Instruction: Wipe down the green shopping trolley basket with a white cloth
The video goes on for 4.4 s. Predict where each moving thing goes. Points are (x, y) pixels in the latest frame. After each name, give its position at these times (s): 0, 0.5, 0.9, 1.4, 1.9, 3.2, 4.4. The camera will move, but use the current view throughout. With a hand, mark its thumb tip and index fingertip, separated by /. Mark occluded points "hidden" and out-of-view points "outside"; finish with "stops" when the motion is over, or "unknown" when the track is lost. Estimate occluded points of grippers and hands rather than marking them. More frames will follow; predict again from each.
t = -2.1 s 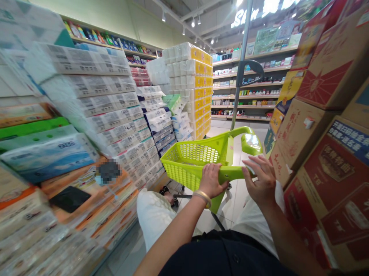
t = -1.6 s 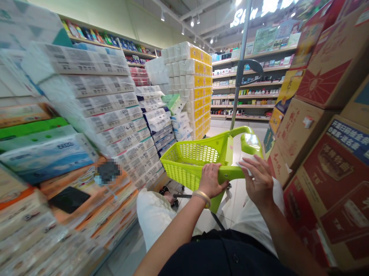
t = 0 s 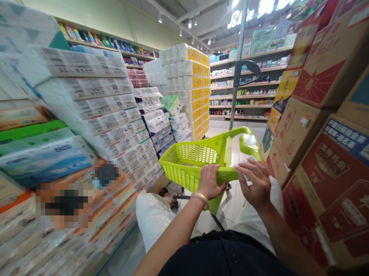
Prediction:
white cloth: (244, 176) (227, 173) (253, 169) (262, 163) (254, 169) (224, 148) (210, 147)
left hand: (227, 183)/(221, 169) (226, 182)/(221, 168) (226, 183)/(221, 170) (229, 182)/(224, 171) (216, 169)/(217, 169) (206, 152)/(203, 157) (205, 153)/(202, 160)
right hand: (241, 172)/(236, 168) (227, 170)/(221, 169) (246, 166)/(241, 164) (261, 162)/(255, 161) (249, 167)/(243, 164) (219, 146)/(215, 146) (209, 145)/(207, 148)

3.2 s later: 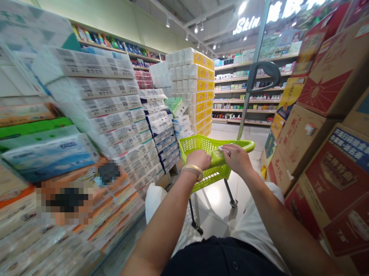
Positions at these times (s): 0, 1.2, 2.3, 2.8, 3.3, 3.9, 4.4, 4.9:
white cloth: (227, 152) (213, 150) (219, 158) (222, 159) (222, 160) (230, 158) (223, 159) (215, 159)
left hand: (209, 156)/(205, 160) (208, 156)/(204, 163) (204, 159)/(200, 165) (204, 160)/(201, 166) (207, 160)/(203, 167) (208, 161)/(203, 168) (210, 162)/(206, 169) (211, 162)/(206, 169)
right hand: (222, 150)/(217, 150) (212, 148)/(209, 151) (218, 157)/(214, 153) (221, 159)/(216, 153) (221, 159)/(217, 155) (225, 158)/(222, 154) (221, 157)/(217, 154) (214, 156)/(210, 157)

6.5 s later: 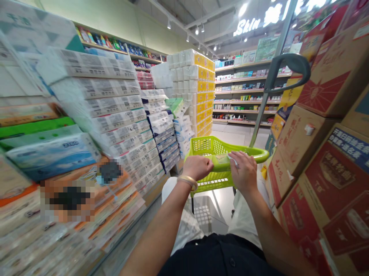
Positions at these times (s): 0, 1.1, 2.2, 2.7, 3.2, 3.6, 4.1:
green shopping trolley: (216, 163) (216, 163) (207, 161) (205, 162) stops
white cloth: (234, 160) (246, 159) (233, 161) (236, 160) (234, 161) (229, 163) (234, 161)
left hand: (210, 161)/(206, 168) (207, 160)/(202, 168) (221, 156)/(220, 153) (217, 158)/(217, 156) stops
right hand: (231, 160)/(227, 155) (242, 157)/(238, 153) (231, 159)/(227, 155) (234, 159)/(229, 155) (232, 160)/(226, 156) (228, 162)/(223, 158) (232, 159)/(227, 156)

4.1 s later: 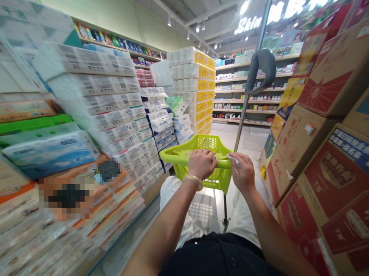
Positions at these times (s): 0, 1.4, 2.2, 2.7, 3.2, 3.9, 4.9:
white cloth: (234, 160) (237, 160) (236, 164) (235, 168) (227, 170) (218, 179) (218, 166)
left hand: (215, 158)/(216, 156) (215, 158)/(216, 156) (214, 158)/(215, 156) (211, 160)/(213, 159) (202, 156)/(205, 156) (219, 154)/(219, 146) (211, 160)/(213, 151)
right hand: (232, 159)/(227, 156) (235, 158)/(230, 156) (235, 161)/(229, 159) (232, 167)/(227, 163) (224, 168)/(218, 164) (215, 177)/(210, 171) (218, 173)/(215, 160)

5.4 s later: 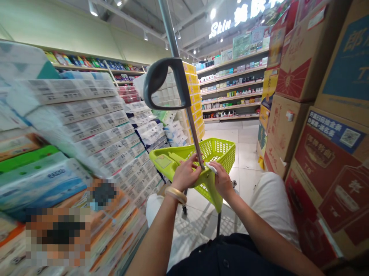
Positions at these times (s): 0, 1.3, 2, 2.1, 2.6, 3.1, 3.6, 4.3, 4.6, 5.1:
green shopping trolley: (201, 166) (202, 171) (202, 173) stops
right hand: (214, 172)/(207, 166) (210, 170)/(202, 166) (210, 172)/(201, 167) (211, 170)/(203, 166) (212, 171)/(203, 167) (208, 172)/(199, 168) (209, 173)/(200, 169) (212, 171)/(203, 167) stops

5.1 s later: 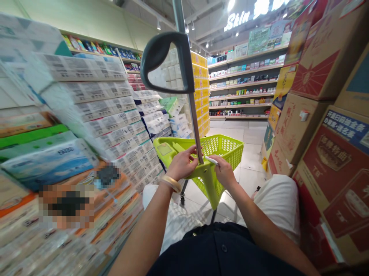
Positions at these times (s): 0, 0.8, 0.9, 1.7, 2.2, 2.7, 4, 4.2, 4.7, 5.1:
green shopping trolley: (205, 164) (206, 165) (206, 165) (206, 165) (206, 166) (204, 165) (200, 168) (199, 167) (195, 168) (195, 168)
white cloth: (212, 160) (211, 161) (211, 161) (211, 163) (210, 163) (206, 164) (199, 165) (196, 164) (199, 165) (201, 166)
left hand: (197, 160)/(203, 149) (196, 161)/(202, 150) (196, 161)/(202, 150) (194, 161)/(199, 153) (194, 159)/(198, 155) (195, 163)/(200, 148) (204, 178)/(204, 170) (201, 177)/(202, 168) (195, 174)/(195, 155) (197, 173)/(196, 163)
right hand: (215, 164)/(206, 159) (216, 166)/(206, 159) (216, 166)/(206, 159) (215, 167)/(204, 161) (214, 168)/(204, 162) (211, 167)/(201, 163) (203, 167)/(198, 168) (204, 169)/(196, 165) (193, 177)/(182, 171) (207, 171)/(197, 165)

